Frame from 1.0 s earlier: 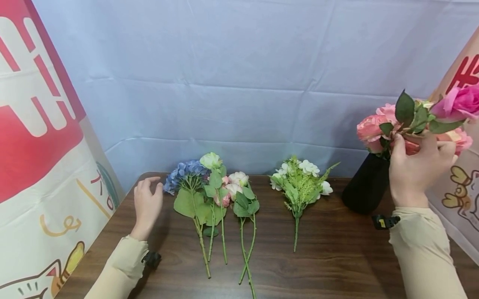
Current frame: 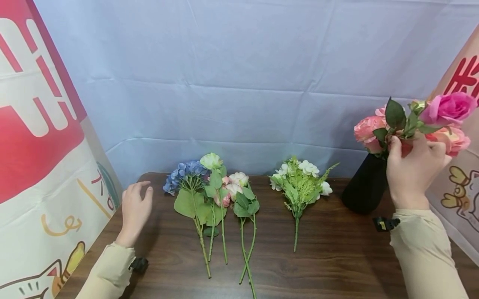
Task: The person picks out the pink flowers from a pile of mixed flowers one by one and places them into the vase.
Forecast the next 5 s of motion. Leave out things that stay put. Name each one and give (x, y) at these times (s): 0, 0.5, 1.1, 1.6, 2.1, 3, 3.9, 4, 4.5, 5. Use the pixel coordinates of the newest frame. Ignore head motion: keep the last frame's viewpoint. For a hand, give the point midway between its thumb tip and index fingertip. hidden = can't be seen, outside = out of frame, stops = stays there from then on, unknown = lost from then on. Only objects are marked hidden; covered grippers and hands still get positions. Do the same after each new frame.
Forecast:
magenta rose: (445, 112) (443, 119) (410, 100) (403, 89) (410, 89) (413, 94) (411, 98) stops
right hand: (406, 132) (409, 131) (395, 123) (396, 121) (401, 124) (402, 127) (400, 138) (401, 140) (400, 138) (411, 124)

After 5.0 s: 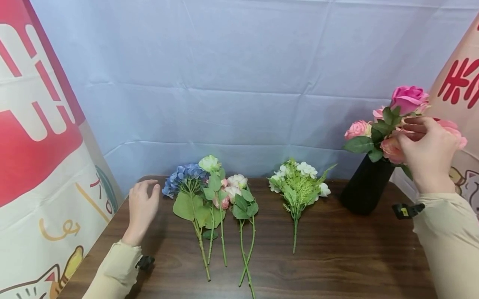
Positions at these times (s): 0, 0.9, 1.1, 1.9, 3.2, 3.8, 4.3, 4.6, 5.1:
pink peony stem with two blooms and a bud: (221, 200) (221, 200) (221, 200) (221, 200) (225, 201) (226, 200) (227, 191) (225, 183) (213, 174)
pale green-white rose: (214, 179) (214, 179) (214, 179) (214, 179) (220, 180) (223, 179) (219, 171) (212, 164) (217, 163)
left hand: (163, 183) (194, 173) (198, 174) (207, 184) (221, 200) (224, 195) (223, 186) (221, 181) (218, 177)
right hand: (406, 125) (409, 125) (407, 126) (369, 146) (292, 176) (297, 174) (300, 173) stops

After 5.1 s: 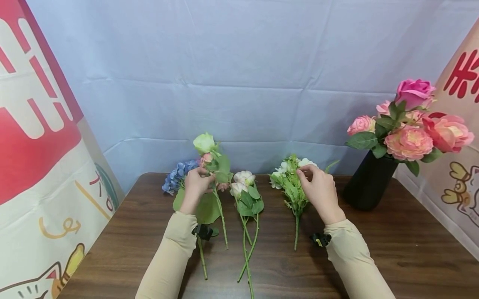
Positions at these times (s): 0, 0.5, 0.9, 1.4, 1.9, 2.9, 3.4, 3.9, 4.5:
pink peony stem with two blooms and a bud: (213, 171) (212, 168) (213, 163) (210, 153) (211, 149) (239, 145) (247, 143) (252, 144) (257, 147)
left hand: (218, 174) (217, 171) (213, 164) (209, 158) (211, 153) (240, 150) (247, 147) (252, 149) (258, 150)
right hand: (302, 170) (302, 171) (300, 171) (295, 169) (287, 166) (268, 165) (269, 161) (270, 165) (272, 167)

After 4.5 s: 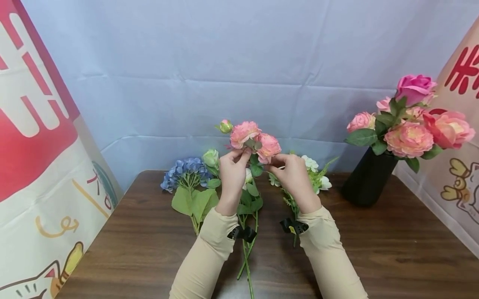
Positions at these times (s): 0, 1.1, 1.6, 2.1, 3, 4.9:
pink peony stem with two blooms and a bud: (255, 145) (269, 139) (283, 142) (301, 141) (332, 143) (426, 132)
left hand: (256, 148) (232, 151) (216, 158) (201, 161) (188, 167) (167, 175)
right hand: (271, 165) (284, 160) (301, 157) (318, 154) (350, 154) (420, 122)

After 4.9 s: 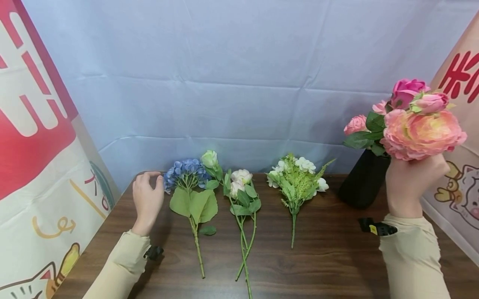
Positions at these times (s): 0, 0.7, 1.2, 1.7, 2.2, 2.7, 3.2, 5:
pink peony stem with two blooms and a bud: (421, 135) (426, 117) (430, 106) (423, 99) (412, 105) (399, 115) (396, 121) hidden

